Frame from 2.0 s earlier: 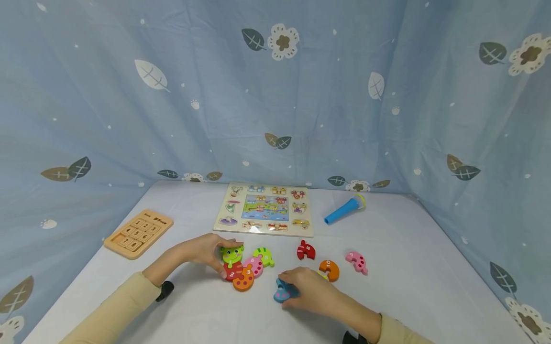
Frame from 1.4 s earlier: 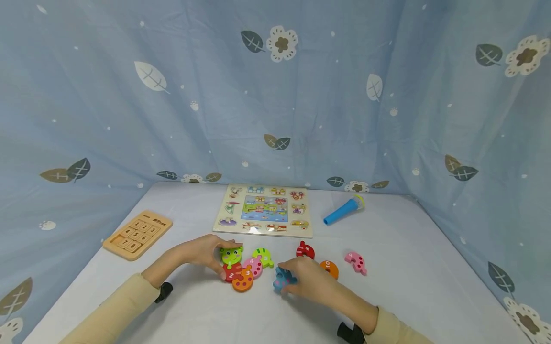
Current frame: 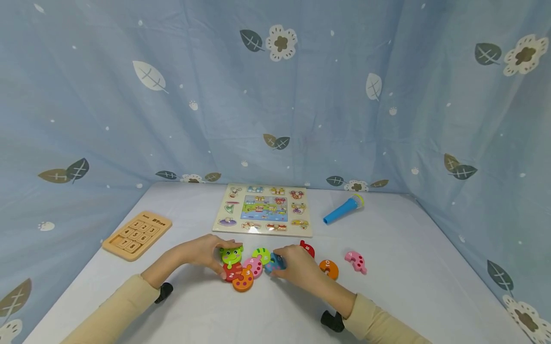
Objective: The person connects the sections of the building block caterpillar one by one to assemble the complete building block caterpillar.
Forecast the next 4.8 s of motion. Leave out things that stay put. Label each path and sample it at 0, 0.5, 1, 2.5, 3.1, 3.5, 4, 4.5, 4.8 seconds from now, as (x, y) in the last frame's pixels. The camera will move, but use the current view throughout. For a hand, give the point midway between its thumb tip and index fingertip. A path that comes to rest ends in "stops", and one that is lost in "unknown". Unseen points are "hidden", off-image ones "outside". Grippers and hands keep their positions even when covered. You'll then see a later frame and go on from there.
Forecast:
right hand: (269, 268) (273, 267) (272, 268) (287, 271) (306, 280) (318, 292) (319, 292) (312, 285) (308, 283)

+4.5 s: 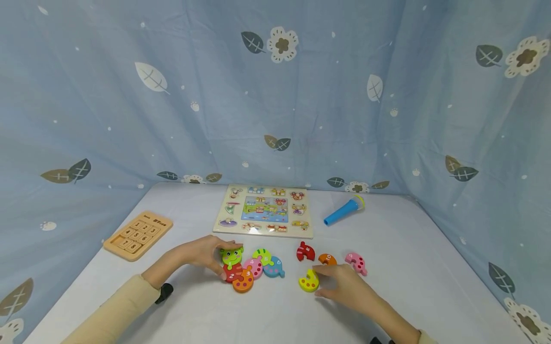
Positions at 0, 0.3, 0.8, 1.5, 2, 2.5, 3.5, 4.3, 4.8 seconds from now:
yellow caterpillar block: (309, 281) (309, 280) (309, 280) (298, 279) (289, 276) (285, 275) stops
right hand: (312, 286) (308, 284) (305, 285) (295, 281) (286, 279) (282, 277) (284, 277) (285, 280) (293, 276)

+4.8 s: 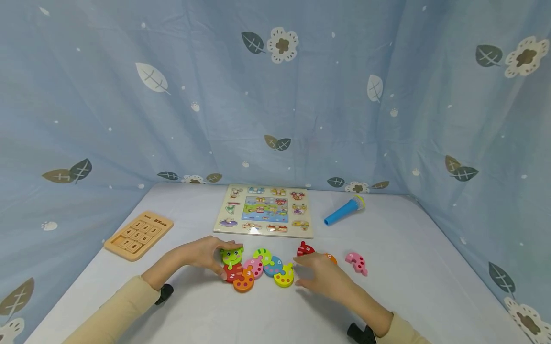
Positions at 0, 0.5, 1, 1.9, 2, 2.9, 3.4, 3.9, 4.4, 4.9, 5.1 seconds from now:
red caterpillar block: (306, 249) (306, 249) (306, 251) (306, 252) (306, 252) (303, 256) (301, 257) (300, 257) (296, 258) stops
right hand: (293, 276) (302, 269) (309, 259) (307, 255) (306, 255) (302, 259) (301, 261) (299, 264) (294, 265) (292, 268) (291, 269)

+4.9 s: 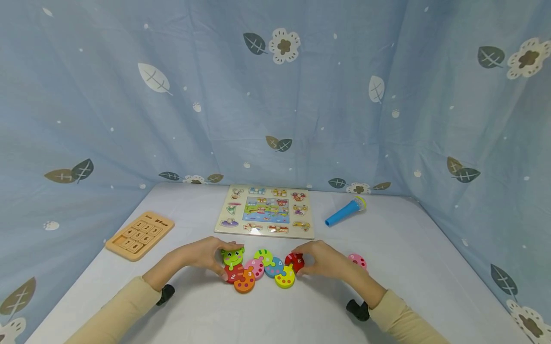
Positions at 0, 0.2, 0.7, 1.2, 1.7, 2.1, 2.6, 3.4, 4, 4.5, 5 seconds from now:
right hand: (293, 269) (292, 270) (292, 270) (299, 269) (316, 270) (326, 270) (330, 269) (328, 268) (336, 266) (347, 266) (354, 267)

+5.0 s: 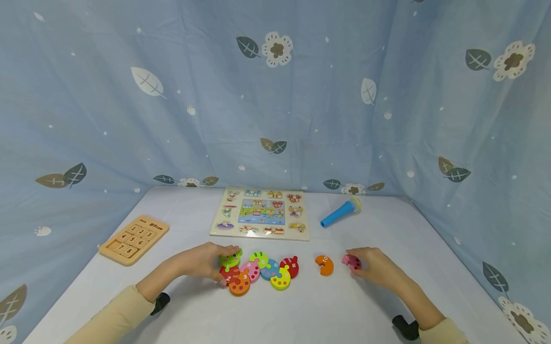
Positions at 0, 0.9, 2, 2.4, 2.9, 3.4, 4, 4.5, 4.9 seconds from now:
pink caterpillar block: (352, 262) (348, 259) (321, 253) (309, 250) (302, 252) (299, 255) stops
right hand: (349, 267) (346, 265) (318, 257) (307, 256) (299, 259) (295, 261) (294, 262) (294, 264) (303, 264)

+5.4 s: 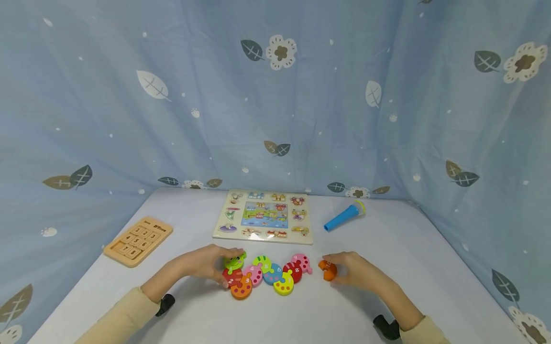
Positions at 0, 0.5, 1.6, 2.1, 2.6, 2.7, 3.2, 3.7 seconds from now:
orange caterpillar block: (328, 270) (328, 271) (323, 269) (315, 269) stops
right hand: (327, 275) (325, 275) (319, 274) (311, 274) stops

